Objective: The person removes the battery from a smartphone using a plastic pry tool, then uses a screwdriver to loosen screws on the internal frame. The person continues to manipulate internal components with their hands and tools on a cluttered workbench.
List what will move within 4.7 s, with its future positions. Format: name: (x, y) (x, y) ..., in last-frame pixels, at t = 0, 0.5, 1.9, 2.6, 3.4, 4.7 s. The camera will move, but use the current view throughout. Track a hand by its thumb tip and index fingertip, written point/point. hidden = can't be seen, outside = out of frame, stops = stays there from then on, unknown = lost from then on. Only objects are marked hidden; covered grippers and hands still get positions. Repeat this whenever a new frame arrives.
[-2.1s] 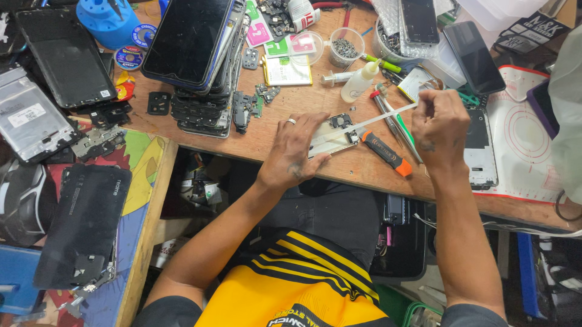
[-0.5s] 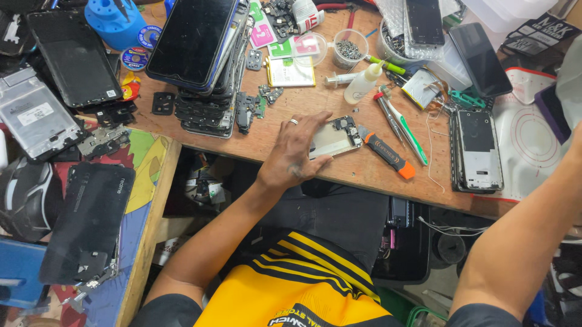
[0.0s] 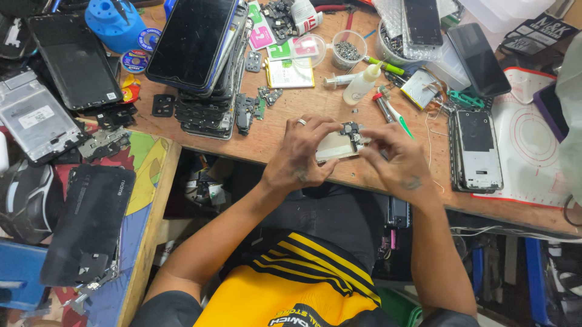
opened smartphone chassis: (335, 143) (329, 140) (322, 139) (322, 139) (318, 144) (319, 139)
left hand: (335, 162)/(340, 126) (328, 166)/(325, 117) (311, 166)/(305, 124) (307, 166)/(306, 125) (313, 168)/(309, 129) (315, 163)/(304, 130)
right hand: (365, 146)/(363, 132) (349, 147)/(350, 138) (317, 151)/(316, 146) (307, 166)/(317, 155) (325, 143)/(330, 136) (367, 127)/(376, 132)

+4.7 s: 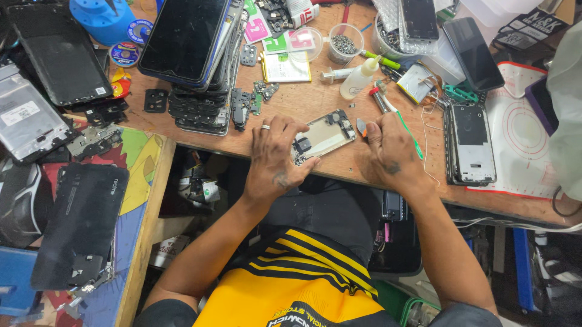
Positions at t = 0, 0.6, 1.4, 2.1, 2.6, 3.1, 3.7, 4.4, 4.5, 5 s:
metal tweezers: (381, 104) (387, 115) (392, 117) (394, 115) (395, 152) (404, 148) (362, 136) (356, 134) (363, 136) (363, 138)
left hand: (317, 162)/(305, 129) (314, 159)/(299, 123) (319, 159)/(304, 121) (322, 157)/(306, 121) (358, 142)/(352, 140) (377, 211)/(344, 202) (333, 145)/(326, 120) stops
right hand: (367, 125)/(376, 130) (388, 129)/(385, 126) (399, 132)/(403, 125) (407, 121)/(408, 106) (385, 154)/(377, 141) (389, 148)/(385, 135) (356, 142)/(349, 132) (358, 140)/(353, 129) (358, 142)/(353, 131) (351, 140)/(349, 133)

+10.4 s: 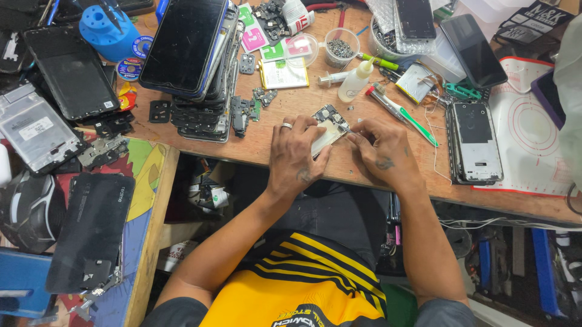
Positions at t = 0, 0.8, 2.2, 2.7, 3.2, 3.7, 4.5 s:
right hand: (351, 136)/(352, 129) (390, 104)/(393, 105) (358, 140)/(353, 135) (352, 146)/(356, 142) (354, 145)/(352, 136) (351, 142)/(353, 136) (352, 140)/(352, 134)

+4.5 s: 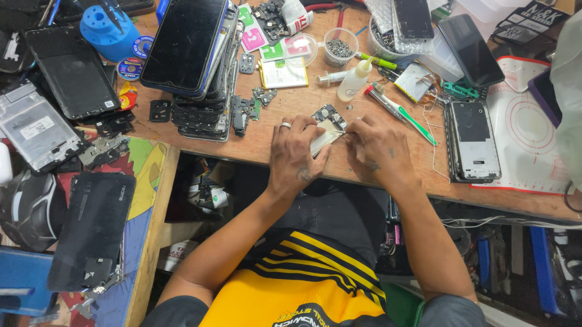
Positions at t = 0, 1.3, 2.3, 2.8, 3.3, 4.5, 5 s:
white adhesive strip: (326, 138) (325, 139) (327, 137) (335, 129) (351, 119) (411, 100) (440, 96)
metal tweezers: (346, 133) (345, 137) (360, 131) (365, 121) (391, 106) (526, 63) (548, 58)
right hand: (351, 138)/(351, 132) (343, 138)/(346, 135) (352, 129)/(357, 127) (366, 122)/(372, 120) (387, 109)/(393, 110) (507, 71)/(513, 80) (547, 69)/(545, 75)

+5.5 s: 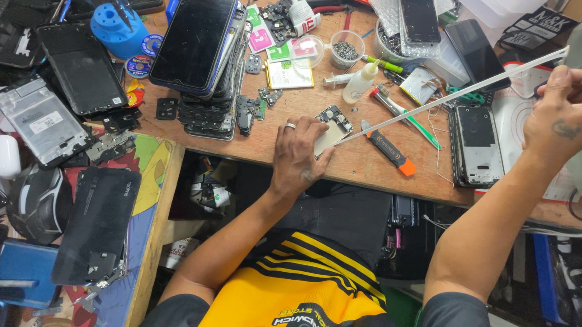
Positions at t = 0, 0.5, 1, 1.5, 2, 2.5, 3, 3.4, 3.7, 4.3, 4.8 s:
white adhesive strip: (450, 97) (437, 95) (362, 143) (360, 151) hidden hidden hidden hidden hidden hidden hidden
metal tweezers: (564, 59) (445, 100) (375, 140) (374, 149) (384, 134) (392, 120) (400, 126) stops
red-capped screwdriver: (388, 106) (388, 106) (388, 106) (388, 106) (388, 106) (388, 106) (388, 106) (388, 106) (388, 106) (378, 99) (385, 113)
left hand: (331, 151)/(325, 127) (336, 151)/(328, 127) (361, 147)/(364, 134) (357, 151)/(354, 147) (361, 208)/(352, 202) (329, 165)/(323, 137) (327, 154)/(316, 119) (329, 154)/(319, 120) (320, 152)/(321, 117) (318, 167)/(304, 113) (302, 161)/(299, 110)
right hand: (560, 76)/(551, 81) (452, 98)/(447, 96) (371, 148)/(366, 144) (371, 155)/(367, 146) (388, 134)/(384, 113) (378, 114)/(379, 107) (372, 190)/(372, 185) (340, 204)/(335, 188) (356, 206)/(350, 197) (389, 106)/(395, 102) (380, 122)/(419, 98)

